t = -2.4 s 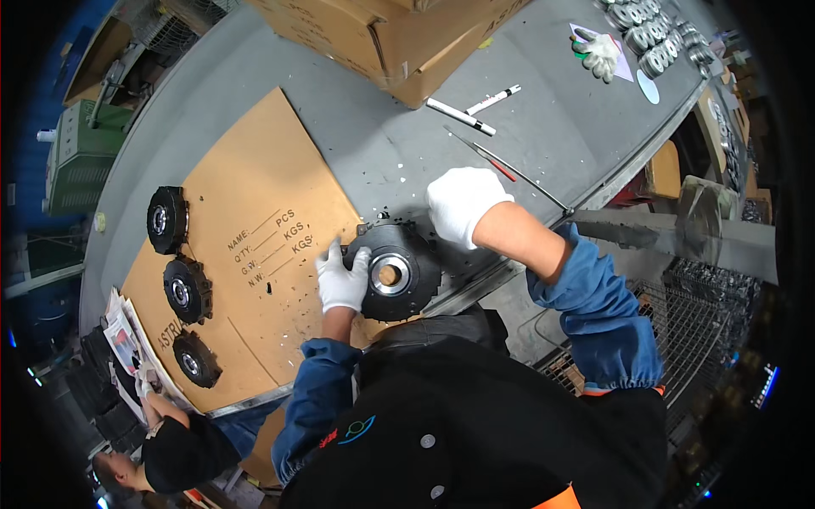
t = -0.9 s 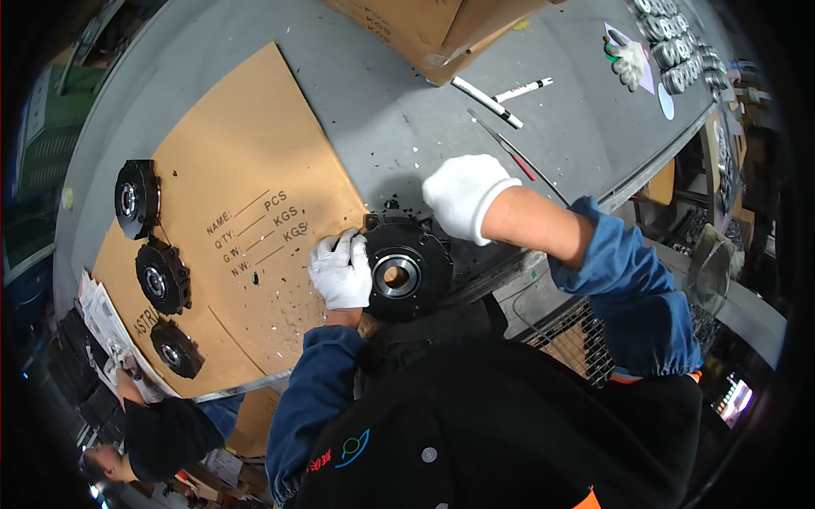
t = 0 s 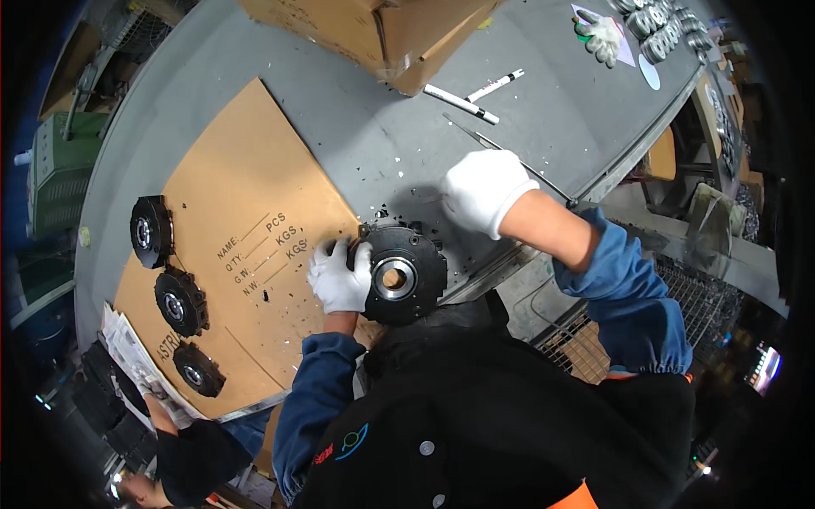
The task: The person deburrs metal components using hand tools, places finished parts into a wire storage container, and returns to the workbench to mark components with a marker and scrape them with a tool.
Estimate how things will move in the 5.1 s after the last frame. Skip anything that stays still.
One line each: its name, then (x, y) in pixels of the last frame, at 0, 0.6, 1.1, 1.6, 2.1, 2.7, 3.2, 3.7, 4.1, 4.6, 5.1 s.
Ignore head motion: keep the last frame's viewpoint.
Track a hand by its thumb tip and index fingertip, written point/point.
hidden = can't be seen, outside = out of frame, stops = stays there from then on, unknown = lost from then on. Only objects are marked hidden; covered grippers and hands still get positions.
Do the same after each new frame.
black round metal housing: (396, 274) (397, 285) (407, 294) (380, 284) stops
flat metal hand file: hidden (435, 225) (435, 230) (436, 234) (421, 235) (457, 218) (440, 229) (422, 240) (444, 228) (415, 227) (441, 246)
left hand: (360, 249)/(345, 240) (412, 262)/(392, 236) (429, 276)/(412, 240) (375, 254)/(358, 238) (381, 254)/(370, 242) (381, 261)/(379, 240) (379, 263)/(379, 241) (380, 263)/(378, 243) (380, 262)/(376, 240) (379, 262)/(375, 239) (372, 250)/(358, 239)
right hand: (465, 197)/(463, 198) (471, 239)/(470, 235) (447, 257)/(446, 252) (466, 237)/(466, 235) (440, 222)/(443, 220) (465, 217)/(472, 213) (442, 248)/(444, 245) (452, 259)/(452, 258) (467, 235)/(466, 232) (448, 240)/(446, 238) (463, 252)/(470, 253)

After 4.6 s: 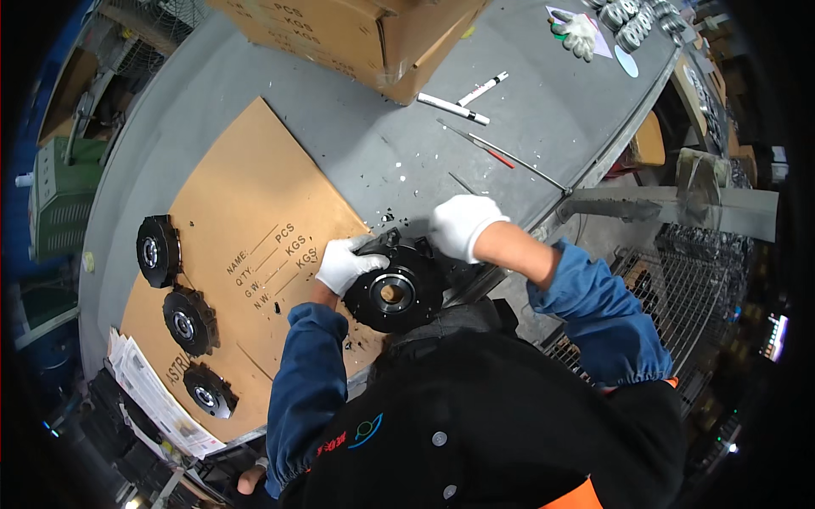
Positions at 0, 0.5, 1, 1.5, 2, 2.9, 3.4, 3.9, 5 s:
flat metal hand file: (418, 225) (444, 240) (440, 231) (432, 236) (463, 233) (448, 250) (450, 247) (449, 239) (443, 241)
left hand: (386, 264)/(379, 244) (377, 254)/(363, 246) (375, 253)/(361, 248) (362, 250)/(349, 248) (361, 253)/(355, 250) stops
right hand: (450, 233)/(448, 233) (466, 243)/(472, 244) (464, 236)/(464, 235) (462, 239)/(458, 240) (482, 238)/(484, 238) (464, 258)/(470, 258) (471, 253)/(472, 254) (474, 240)/(475, 240) (462, 237)/(466, 236)

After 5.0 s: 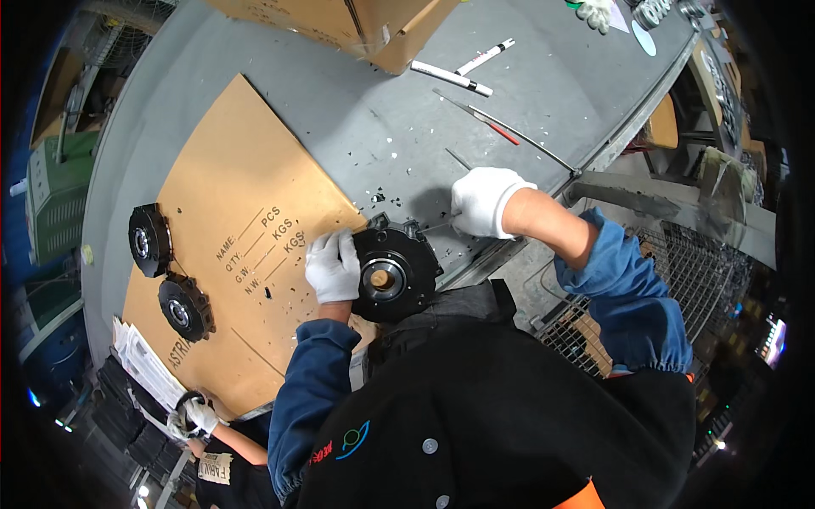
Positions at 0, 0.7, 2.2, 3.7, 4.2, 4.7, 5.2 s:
black round metal housing: (387, 274) (387, 274) (385, 272) (355, 274) stops
flat metal hand file: (438, 227) (438, 230) (449, 230) (470, 262) (405, 245) (410, 256) (415, 266)
left hand: (346, 238)/(344, 233) (345, 238)/(344, 233) (343, 237)/(342, 234) (366, 233)/(342, 225) (350, 224)/(330, 221) unknown
right hand: (459, 222)/(463, 220) (467, 236)/(473, 236) (469, 233)/(472, 235) (488, 273)/(484, 259) (440, 248)/(437, 242) (400, 257)/(399, 252) (440, 274)/(444, 273)

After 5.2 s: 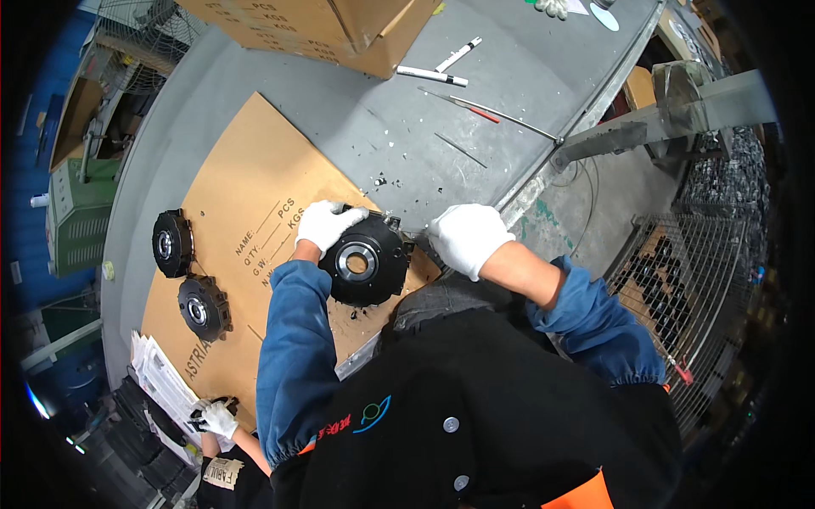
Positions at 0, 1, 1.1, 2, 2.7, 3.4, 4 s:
black round metal housing: (364, 260) (360, 267) (370, 259) (389, 272) (378, 278) (375, 279) (351, 290)
flat metal hand file: (418, 234) (476, 215) (470, 216) (440, 257) (444, 249) (411, 253) (413, 259)
left hand: (364, 215)/(345, 214) (337, 287)/(331, 244) (351, 281)/(333, 240) (406, 271)/(371, 246) (387, 284)/(352, 259) (385, 287)/(350, 262) (341, 308)/(312, 279)
right hand: (441, 238)/(446, 240) (502, 232)/(501, 219) (497, 234)/(493, 217) (473, 272)/(468, 253) (475, 263)/(468, 248) (445, 261)/(443, 254) (456, 275)/(442, 260)

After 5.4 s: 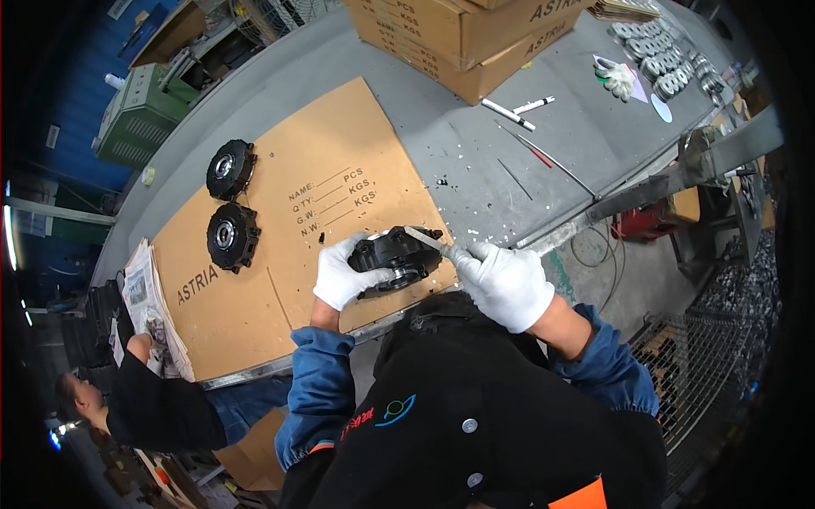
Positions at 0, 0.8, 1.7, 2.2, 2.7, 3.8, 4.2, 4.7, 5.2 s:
flat metal hand file: (437, 246) (455, 237) (447, 216) (452, 187) (423, 205) (457, 233) (445, 250) (428, 236) (424, 253)
left hand: (391, 276)/(369, 239) (376, 274)/(358, 243) (384, 285)/(364, 254) (384, 288)/(363, 255) (378, 286)/(358, 258) (377, 275)/(354, 241) (395, 267)/(367, 241) (411, 282)/(382, 257) (401, 268)/(366, 246)
right hand: (470, 269)/(461, 252) (490, 266)/(478, 243) (440, 244)/(449, 233) (446, 210)/(457, 210) (424, 237)/(441, 233) (494, 264)/(479, 238) (479, 279)/(468, 253) (454, 255)/(452, 242) (472, 280)/(455, 254)

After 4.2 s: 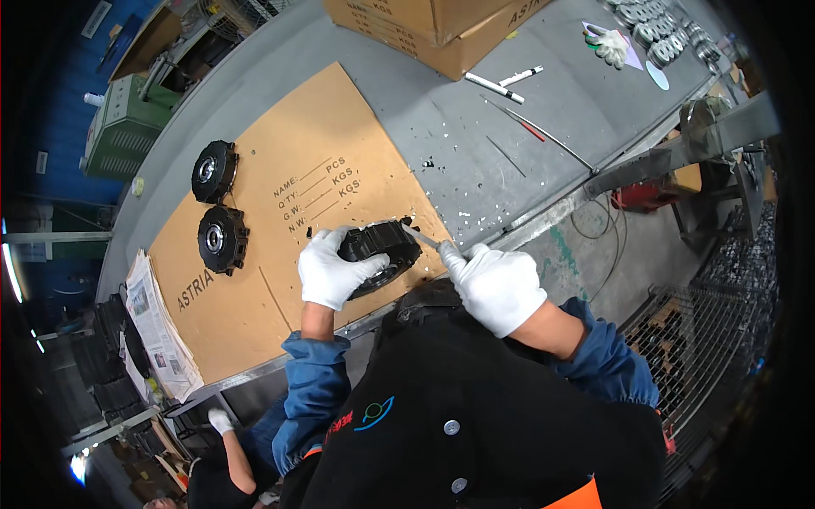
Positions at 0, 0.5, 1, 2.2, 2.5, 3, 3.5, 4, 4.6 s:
black round metal housing: (377, 255) (390, 259) (379, 255) (405, 237) (410, 247) (379, 252) (376, 256) (373, 256) (387, 245)
flat metal hand file: (429, 242) (412, 227) (405, 249) (423, 235) (406, 217) (444, 192) (415, 209) (393, 188) (403, 165)
left hand: (382, 261)/(351, 235) (399, 275)/(367, 251) (387, 261)/(351, 241) (415, 234)/(352, 189) (420, 247)/(357, 198) (354, 224)/(349, 206) (333, 220)/(341, 217) (306, 214)/(343, 218) (361, 242)/(364, 225)
right hand: (467, 271)/(454, 243) (440, 246)/(438, 232) (458, 274)/(438, 247) (476, 269)/(454, 237) (449, 241)/(434, 222) (472, 222)/(473, 200) (443, 239)/(452, 219) (406, 237)/(404, 228) (407, 201)/(418, 184)

